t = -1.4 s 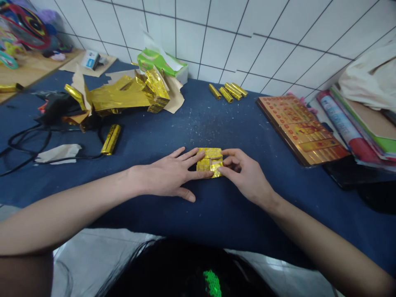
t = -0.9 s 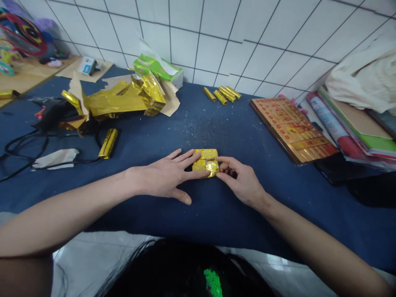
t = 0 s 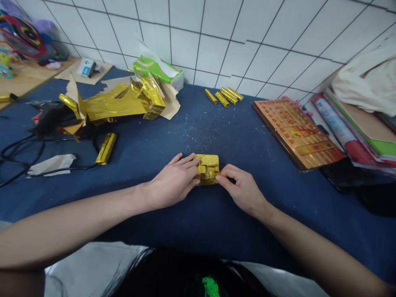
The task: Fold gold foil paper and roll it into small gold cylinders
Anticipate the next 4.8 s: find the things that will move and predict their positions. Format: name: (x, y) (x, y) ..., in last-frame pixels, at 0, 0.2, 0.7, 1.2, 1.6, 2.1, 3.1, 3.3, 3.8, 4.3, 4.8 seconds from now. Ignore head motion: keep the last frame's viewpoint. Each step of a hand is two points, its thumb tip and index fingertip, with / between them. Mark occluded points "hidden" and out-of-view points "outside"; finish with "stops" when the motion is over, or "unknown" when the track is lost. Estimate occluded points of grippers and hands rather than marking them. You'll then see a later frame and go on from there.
left hand: (196, 180)/(197, 178) (197, 177)/(196, 177) (199, 177)/(197, 175) (198, 175)/(205, 163) (197, 176)/(203, 168) (196, 176)/(197, 171) (199, 180)/(187, 178) (200, 180)/(193, 176) (199, 178)/(190, 182) (196, 175)/(195, 157) (201, 217)/(212, 175)
right hand: (217, 175)/(221, 186) (218, 174)/(222, 186) (217, 176)/(221, 185) (217, 178)/(222, 182) (216, 177)/(215, 156) (215, 178)/(212, 163) (214, 177)/(212, 163) (214, 176)/(212, 163) (215, 176)/(211, 163) (215, 176)/(211, 161) (214, 175)/(214, 158)

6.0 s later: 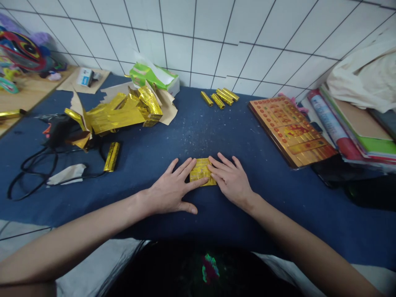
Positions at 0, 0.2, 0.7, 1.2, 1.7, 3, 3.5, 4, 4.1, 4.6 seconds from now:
left hand: (198, 213)/(208, 179) (206, 220)/(208, 171) (210, 215)/(203, 170) (210, 215)/(204, 169) (206, 211)/(203, 168) (208, 208)/(209, 184) (207, 225)/(210, 185) (207, 229)/(208, 188) stops
right hand: (214, 173)/(206, 168) (213, 173)/(206, 168) (213, 171)/(208, 169) (201, 192)/(201, 161) (202, 198)/(206, 166) (212, 210)/(207, 194) (205, 202)/(202, 171) (209, 201)/(205, 169) (211, 197)/(207, 168) (201, 161)/(207, 164)

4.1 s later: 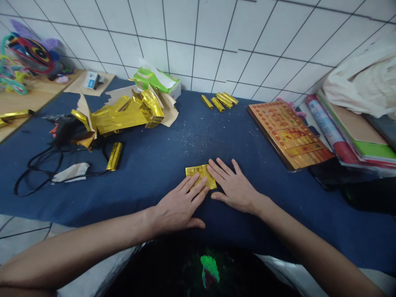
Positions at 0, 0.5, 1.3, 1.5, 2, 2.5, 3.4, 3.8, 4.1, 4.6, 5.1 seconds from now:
small folded gold foil piece: (200, 176) (202, 177) (207, 167) (209, 163) (217, 151) (216, 156) (216, 159) (217, 158) (216, 158) (218, 164) (219, 169)
left hand: (205, 228)/(208, 189) (207, 230)/(210, 188) (200, 189)/(195, 167) (206, 160)/(200, 162) (211, 144)/(208, 148) (207, 140)/(208, 149) (205, 140)/(202, 157) (207, 145)/(207, 157) (208, 146)/(205, 156) (213, 148)/(212, 156) (215, 157)/(217, 162)
right hand: (210, 197)/(206, 168) (201, 161)/(206, 165) (209, 152)/(211, 160) (220, 150)/(219, 158) (231, 145)/(228, 150) (229, 150)/(224, 154) (228, 147)/(226, 160) (229, 147)/(227, 158) (229, 146)/(225, 151) (230, 146)/(228, 158) (225, 148)/(227, 159)

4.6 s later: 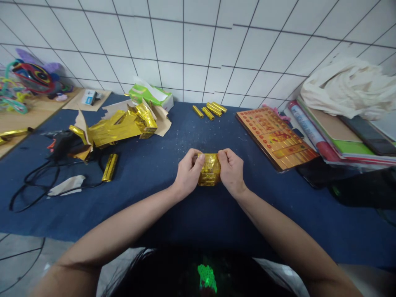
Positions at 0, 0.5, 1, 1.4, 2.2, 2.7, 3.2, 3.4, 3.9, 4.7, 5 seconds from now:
small folded gold foil piece: (209, 169) (210, 174) (213, 166) (211, 168) (218, 179) (206, 181) (200, 177) (197, 178) (196, 179) (192, 180) (195, 180)
left hand: (203, 154)/(203, 162) (206, 162)/(208, 167) (219, 167)/(208, 165) (207, 160)/(206, 167) (211, 171)/(211, 176) (210, 214)/(215, 192) (209, 211)/(207, 184) (208, 213)/(205, 185) (208, 220)/(206, 188) (207, 235)/(204, 193) (208, 234)/(204, 192)
right hand: (218, 151)/(218, 163) (214, 154)/(217, 164) (220, 148)/(222, 158) (219, 149)/(220, 159) (208, 158)/(217, 167) (196, 161)/(202, 162) (203, 162)/(206, 166) (205, 167)/(205, 170) (196, 171)/(191, 167) (186, 190)/(181, 166) (183, 172)/(182, 154)

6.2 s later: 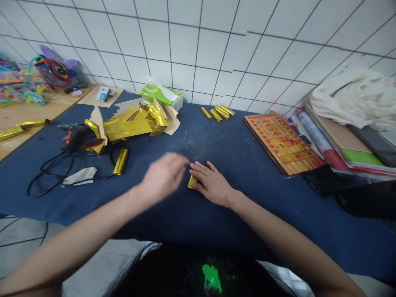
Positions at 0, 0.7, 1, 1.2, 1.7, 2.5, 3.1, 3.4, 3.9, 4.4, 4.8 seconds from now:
small folded gold foil piece: (196, 180) (194, 181) (194, 181) (194, 181) (194, 181) (201, 177) (202, 177) (201, 177) (197, 178) (202, 178) (204, 175)
large gold foil sheet with brown backing: (125, 124) (121, 93) (125, 120) (99, 121) stops
left hand: (182, 167)/(188, 162) (119, 87)/(109, 89) (127, 102)/(123, 97) (133, 109)/(137, 105) (164, 145)/(163, 138) (205, 194)/(204, 192) (203, 197)/(208, 184) (203, 201)/(206, 184) (200, 230)/(202, 194) unknown

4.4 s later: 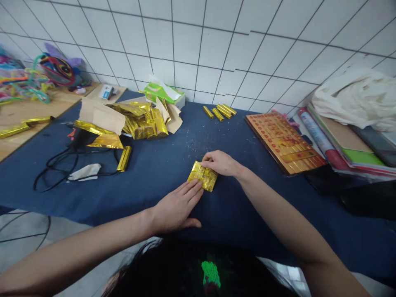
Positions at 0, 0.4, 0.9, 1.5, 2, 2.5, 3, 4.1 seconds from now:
small folded gold foil piece: (203, 176) (206, 173) (207, 174) (210, 165) (205, 156) (207, 164) (206, 164) (202, 161)
right hand: (200, 163)/(202, 166) (207, 162)/(209, 167) (209, 162)/(211, 167) (212, 152)/(215, 158) (214, 153)/(216, 159) (214, 158)/(218, 165) (216, 154)/(218, 161) (203, 175)/(198, 156)

